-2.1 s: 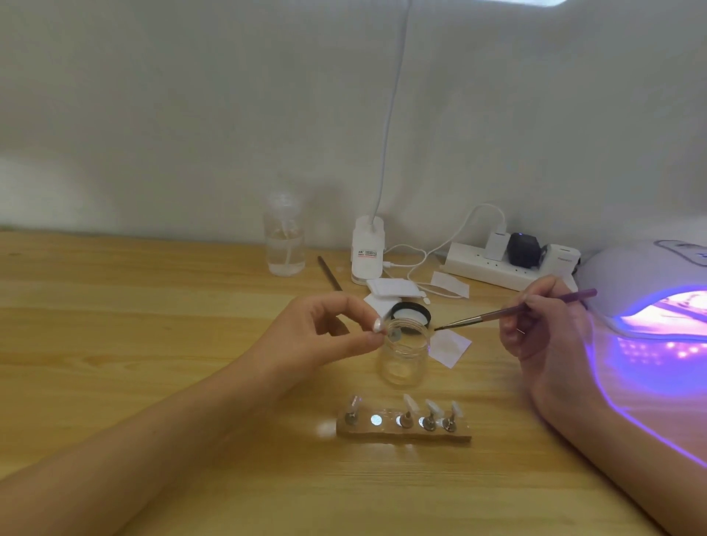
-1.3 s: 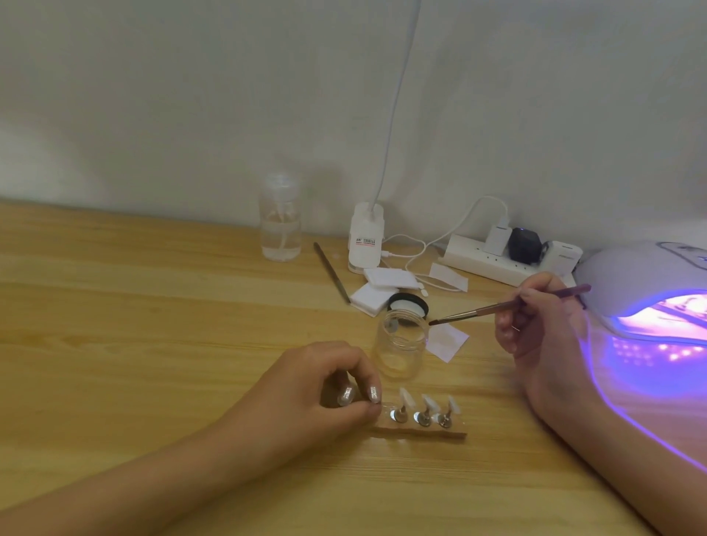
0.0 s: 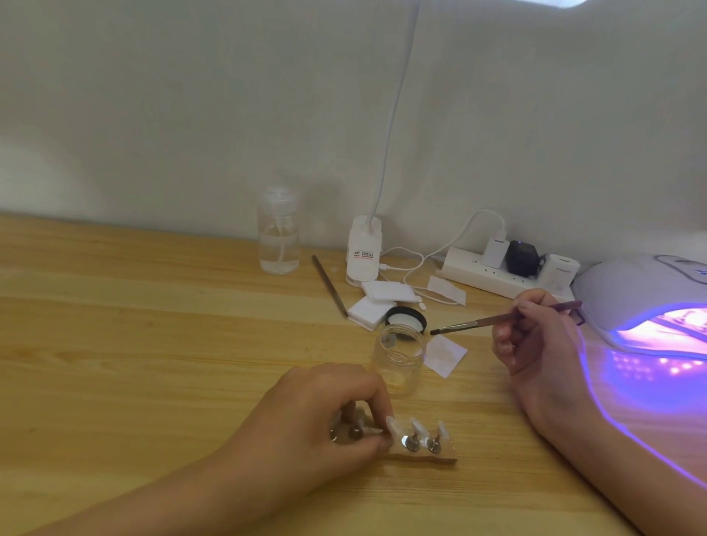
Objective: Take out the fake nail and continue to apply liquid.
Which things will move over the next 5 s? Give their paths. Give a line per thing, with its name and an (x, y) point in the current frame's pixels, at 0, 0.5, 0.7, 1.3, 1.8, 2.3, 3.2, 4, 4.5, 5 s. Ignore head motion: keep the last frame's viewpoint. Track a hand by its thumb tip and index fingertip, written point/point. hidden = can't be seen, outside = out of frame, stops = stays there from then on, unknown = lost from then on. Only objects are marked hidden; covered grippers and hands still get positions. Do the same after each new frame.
thin brown nail brush: (506, 318) (463, 310) (446, 319) (476, 317) (464, 317) (465, 315) (463, 315) (466, 318) (459, 319) (463, 315)
fake nail on metal holder: (390, 430) (359, 320) (358, 306) (375, 335) (376, 339) stops
left hand: (396, 443)/(391, 430) (378, 339)/(366, 326) (368, 323)/(368, 315) (376, 343)/(372, 335) (374, 349)/(373, 341) (373, 347)/(366, 346) stops
right hand: (514, 301)/(521, 312) (462, 286)/(473, 305) (436, 299)/(447, 316) (488, 296)/(486, 314) (480, 306)/(474, 313) (479, 304)/(476, 312) (479, 304)/(474, 313) (476, 302)/(476, 315) (473, 299)/(471, 315) (481, 301)/(476, 313)

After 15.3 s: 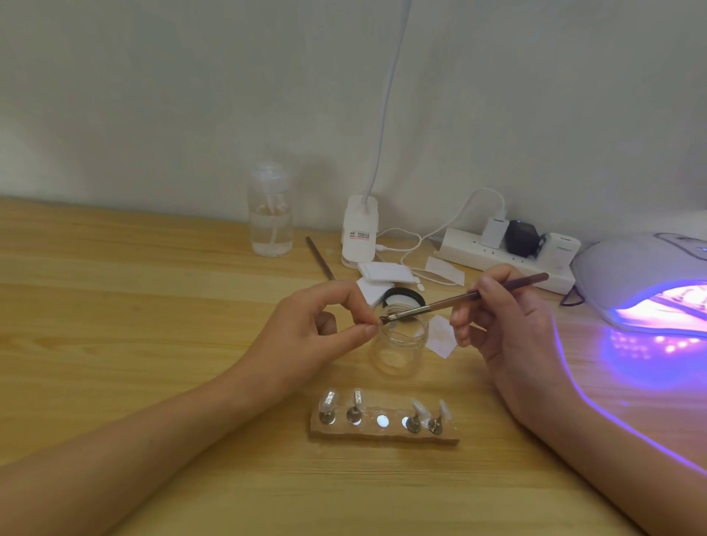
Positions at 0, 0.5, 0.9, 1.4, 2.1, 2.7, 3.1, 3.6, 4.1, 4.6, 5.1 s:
thin brown nail brush: (465, 297) (472, 295) (467, 297) (476, 294) (473, 298) (504, 299) (525, 296) (516, 292) (506, 295) stops
fake nail on metal holder: (382, 323) (383, 321) (384, 321) (385, 321) (385, 323) (384, 326) (383, 326) (373, 320) (393, 411) (378, 407) (371, 410)
left hand: (373, 328)/(366, 328) (373, 330)/(367, 329) (379, 335)/(372, 333) (381, 337)/(374, 333) (381, 337)/(374, 333) (381, 336)/(374, 332) (380, 335)/(376, 331) (393, 341)/(371, 326) (411, 426)/(397, 403) (388, 420)/(386, 405) (417, 429)/(419, 389)
right hand: (480, 275)/(476, 292) (486, 275)/(481, 290) (482, 277)/(478, 293) (487, 275)/(487, 291) (485, 280)/(482, 294) (512, 290)/(514, 291) (538, 286)/(541, 287) (525, 281)/(532, 283) (515, 285)/(516, 287) (512, 286)/(514, 288) (511, 278)/(511, 286)

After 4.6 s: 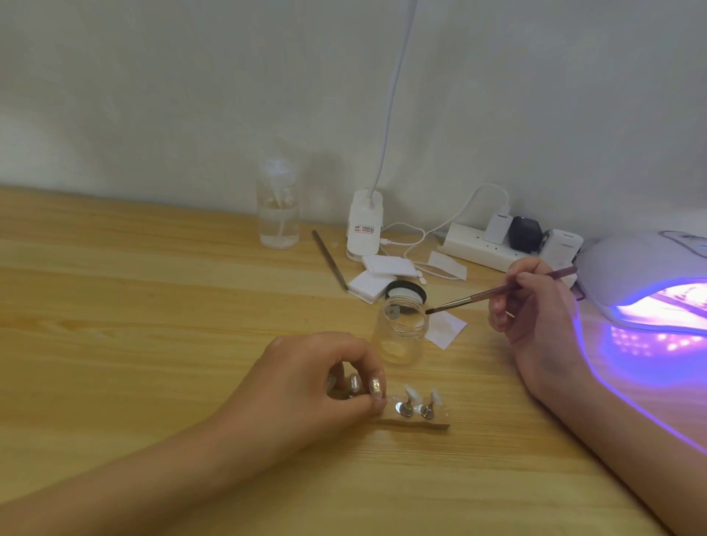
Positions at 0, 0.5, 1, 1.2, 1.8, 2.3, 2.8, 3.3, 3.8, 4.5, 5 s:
thin brown nail brush: (502, 291) (501, 287) (494, 288) (471, 284) stops
fake nail on metal holder: (408, 403) (404, 402) (409, 406) (409, 373) (380, 298) (383, 309) stops
left hand: (385, 404)/(384, 390) (413, 412)/(416, 376) (412, 417)/(404, 407) (427, 378)/(416, 367) (378, 308)/(376, 302) (376, 317)/(376, 313) stops
right hand: (511, 280)/(511, 282) (511, 273)/(509, 280) (503, 268)/(498, 279) (470, 263)/(463, 278) (487, 262)/(475, 275) (489, 268)/(484, 283) stops

